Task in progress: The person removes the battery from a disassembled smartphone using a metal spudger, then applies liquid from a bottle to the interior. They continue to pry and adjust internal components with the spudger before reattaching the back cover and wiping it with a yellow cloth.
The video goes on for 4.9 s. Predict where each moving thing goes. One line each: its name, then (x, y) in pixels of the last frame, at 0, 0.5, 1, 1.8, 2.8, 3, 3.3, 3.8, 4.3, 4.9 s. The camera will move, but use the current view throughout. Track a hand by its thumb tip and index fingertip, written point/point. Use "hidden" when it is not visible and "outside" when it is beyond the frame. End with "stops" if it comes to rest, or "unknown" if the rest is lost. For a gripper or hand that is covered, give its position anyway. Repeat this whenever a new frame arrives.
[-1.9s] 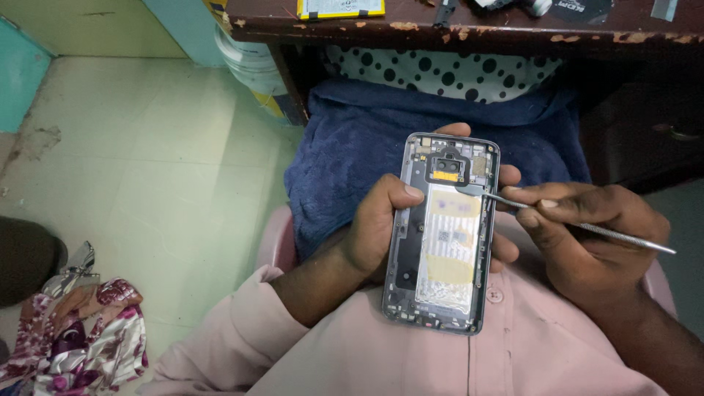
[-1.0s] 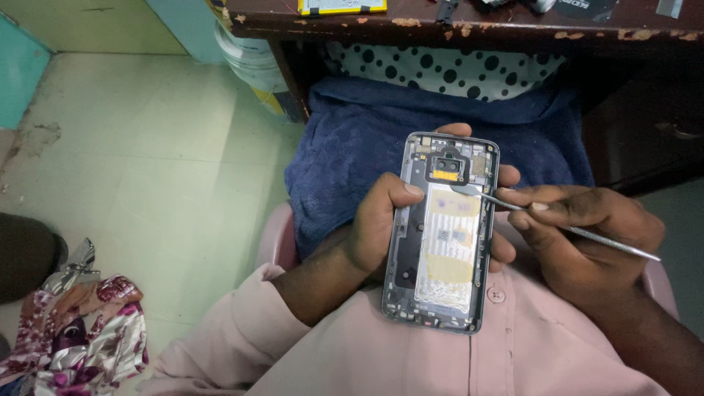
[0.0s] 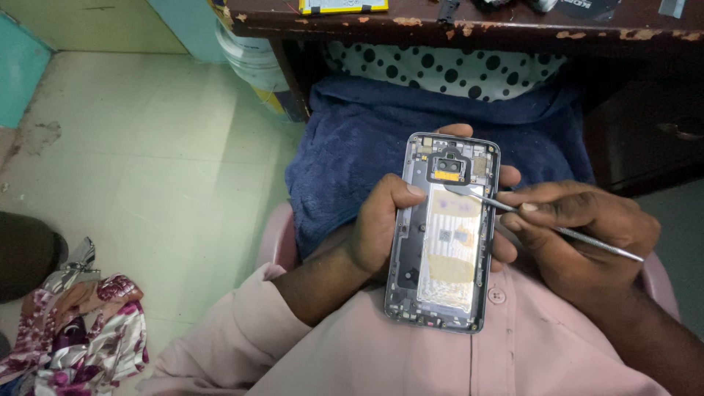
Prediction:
opened smartphone: (442, 233) (442, 233) (443, 233) (441, 231) (469, 219) (470, 219) (465, 234) (478, 195) (472, 199) (472, 195)
metal spudger: (546, 223) (541, 224) (537, 223) (523, 225) (531, 231) (538, 233) (536, 251) (504, 223) (495, 221) (489, 224)
small black camera frame: (449, 166) (449, 166) (451, 166) (447, 165) (446, 158) (445, 161) (438, 176) (430, 165) stops
left hand: (419, 189)/(461, 142) (419, 189)/(461, 143) (419, 189)/(463, 143) (418, 192)/(458, 142) (449, 203)/(438, 111) (458, 213)/(434, 121) (441, 232)/(427, 137) (458, 229)/(426, 118) (456, 231)/(429, 121) (462, 228)/(426, 120)
right hand: (514, 217)/(524, 211) (508, 219)/(521, 212) (507, 219)/(521, 210) (508, 225)/(529, 223) (516, 239)/(534, 225) (524, 255)/(539, 232) (527, 265)/(535, 242) (516, 239)/(512, 211) (502, 240)/(501, 219) (495, 246)/(495, 221)

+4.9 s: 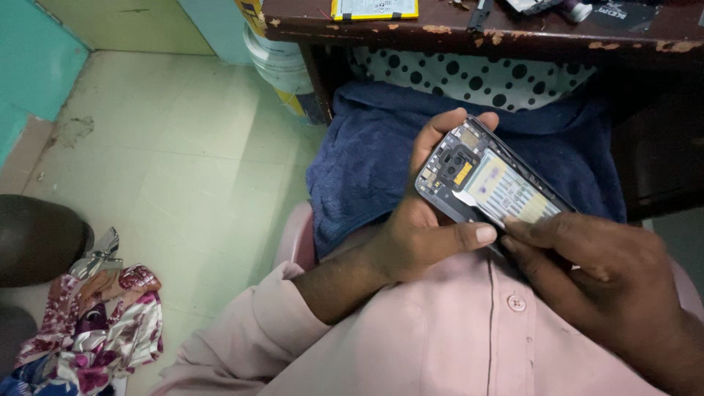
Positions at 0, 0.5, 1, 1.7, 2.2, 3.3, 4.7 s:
opened smartphone: (498, 200) (498, 198) (494, 195) (497, 195) (498, 195) (489, 196) (482, 203)
metal spudger: (513, 231) (510, 232) (507, 231) (506, 231) (507, 231) (567, 195) outside
small black camera frame: (456, 167) (456, 167) (455, 169) (459, 172) (460, 173) (446, 164) (436, 160)
left hand: (487, 233)/(455, 125) (490, 232)/(453, 127) (494, 232)/(450, 128) (494, 235)/(458, 131) (495, 235)/(458, 131) (478, 223)/(444, 123) (466, 217)/(436, 118)
right hand: (518, 253)/(519, 229) (510, 254)/(513, 228) (505, 251)/(510, 228) (506, 248)/(509, 228) (507, 250)/(510, 228) (552, 211)/(553, 197) (477, 7)/(487, 3)

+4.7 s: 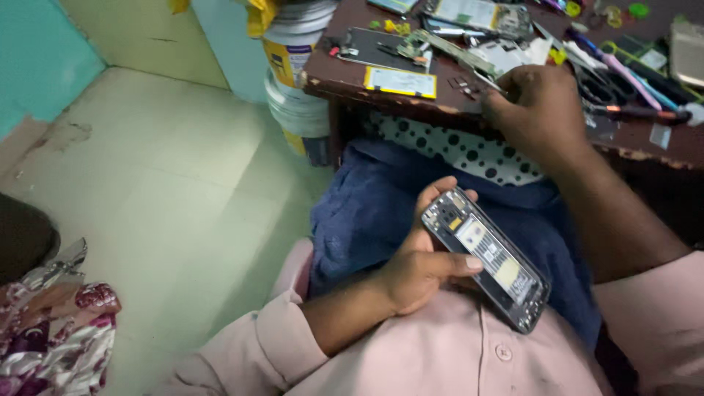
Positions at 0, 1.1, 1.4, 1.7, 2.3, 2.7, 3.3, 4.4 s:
opened smartphone: (485, 257) (453, 281) (473, 302) (448, 314) (440, 310) stops
metal spudger: (497, 88) (666, 222) (600, 294) (571, 311) (571, 318) (554, 311) (549, 308) (554, 304)
small black camera frame: (449, 216) (448, 222) (467, 241) (463, 256) (463, 257) (461, 252) (462, 254) (461, 258)
left hand: (472, 268)/(450, 181) (407, 171)/(483, 195) (424, 183)/(510, 221) (426, 186)/(522, 244) (451, 208)/(523, 251) (447, 226)/(517, 240) (444, 239)/(510, 250) (451, 233)/(506, 265)
right hand: (489, 101)/(497, 99) (651, 219)/(640, 214) (595, 288)/(592, 274) (552, 297)/(554, 290) (538, 311)/(545, 303) (525, 301)/(542, 296) (521, 298)/(536, 294) (530, 302)/(530, 291)

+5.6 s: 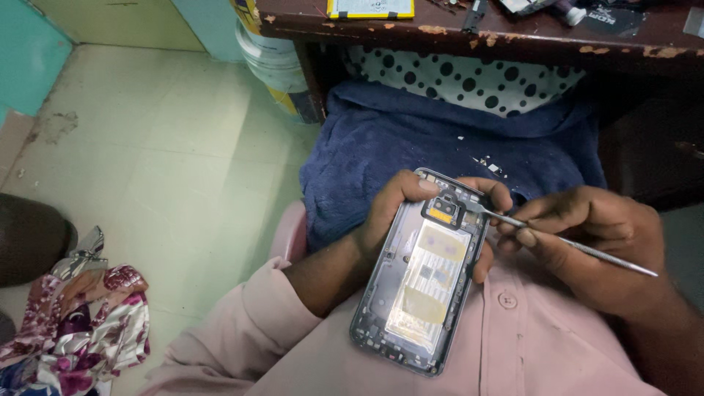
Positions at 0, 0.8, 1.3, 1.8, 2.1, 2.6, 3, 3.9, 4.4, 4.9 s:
opened smartphone: (422, 270) (435, 270) (479, 270) (486, 274) (467, 282) (420, 273) (412, 273) (411, 276) (389, 268) (393, 270)
metal spudger: (561, 240) (542, 257) (545, 255) (540, 252) (558, 259) (557, 258) (550, 257) (539, 260) (540, 262) (534, 260)
small black camera frame: (443, 209) (448, 207) (455, 202) (459, 207) (460, 208) (447, 212) (443, 215) (449, 221) (441, 231) (442, 227)
left hand: (435, 177)/(493, 214) (434, 180)/(501, 195) (475, 245)/(492, 162) (486, 258)/(493, 168) (462, 226)/(499, 193) (396, 142)/(502, 217) (419, 146)/(512, 212) (430, 152)/(523, 217) (443, 159)/(523, 222) (441, 158)/(529, 215)
right hand: (533, 238)/(538, 235) (510, 250)/(536, 244) (510, 244)/(538, 238) (511, 245)/(541, 246) (520, 245)/(545, 241) (528, 257)/(551, 250) (526, 253)/(545, 248) (515, 255)/(543, 253) (521, 260)/(542, 261) (509, 253)/(533, 253)

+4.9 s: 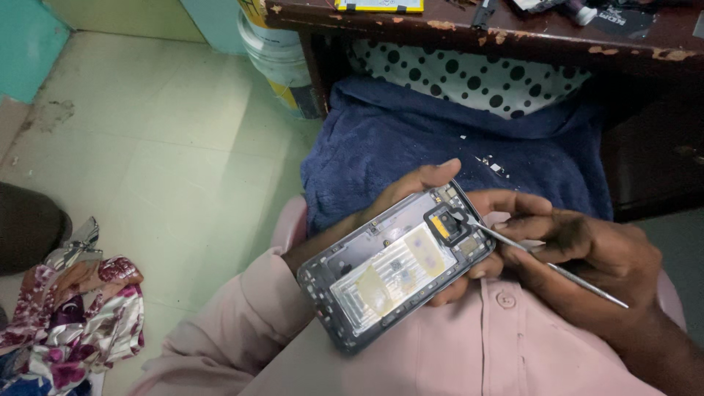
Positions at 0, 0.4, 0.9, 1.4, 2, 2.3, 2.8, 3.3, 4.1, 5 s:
opened smartphone: (397, 265) (424, 279) (422, 280) (419, 276) (412, 280) (407, 278) (398, 277) (400, 280) (402, 285) (404, 286)
small black camera frame: (447, 223) (460, 213) (460, 215) (458, 214) (455, 223) (457, 231) (455, 238) stops
left hand: (448, 154)/(534, 214) (447, 149)/(527, 186) (444, 150)/(529, 186) (445, 149)/(530, 189) (452, 156)/(532, 197) (463, 163)/(535, 210) (468, 170)/(542, 213) (462, 168)/(536, 209) stops
right hand: (512, 251)/(536, 251) (517, 251)/(551, 254) (514, 251)/(556, 250) (509, 249)/(543, 249) (515, 249)/(546, 250) (529, 255)/(549, 252) (523, 254)/(539, 251) (521, 256)/(544, 255) (513, 256)/(536, 253) (515, 254)/(535, 250)

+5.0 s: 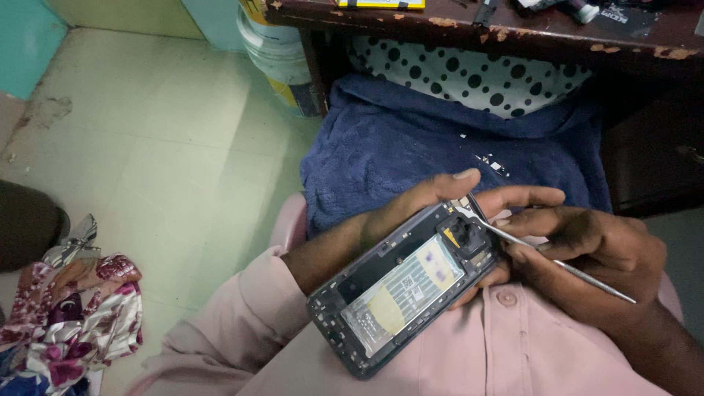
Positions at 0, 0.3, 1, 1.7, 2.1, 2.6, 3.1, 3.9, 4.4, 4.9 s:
opened smartphone: (406, 283) (408, 284) (405, 282) (405, 282) (401, 269) (405, 274) (404, 276) (401, 266) stops
metal spudger: (543, 255) (544, 255) (544, 257) (543, 253) (571, 249) (539, 220) (525, 223) (626, 120) outside outside
small black camera frame: (461, 233) (462, 233) (461, 236) (460, 231) (453, 221) (460, 225) (457, 227) (502, 64) outside outside
left hand: (468, 163)/(546, 204) (470, 164)/(547, 203) (471, 165)/(546, 208) (465, 160)/(543, 202) (449, 147)/(526, 194) (458, 155)/(516, 195) (454, 158)/(521, 196) (441, 139)/(517, 205) stops
right hand: (519, 251)/(540, 247) (520, 251)/(539, 248) (518, 255)/(540, 249) (519, 251)/(540, 246) (546, 234)/(568, 231) (487, 261)/(480, 224) (482, 248)/(476, 223) (567, 127)/(580, 110) outside outside

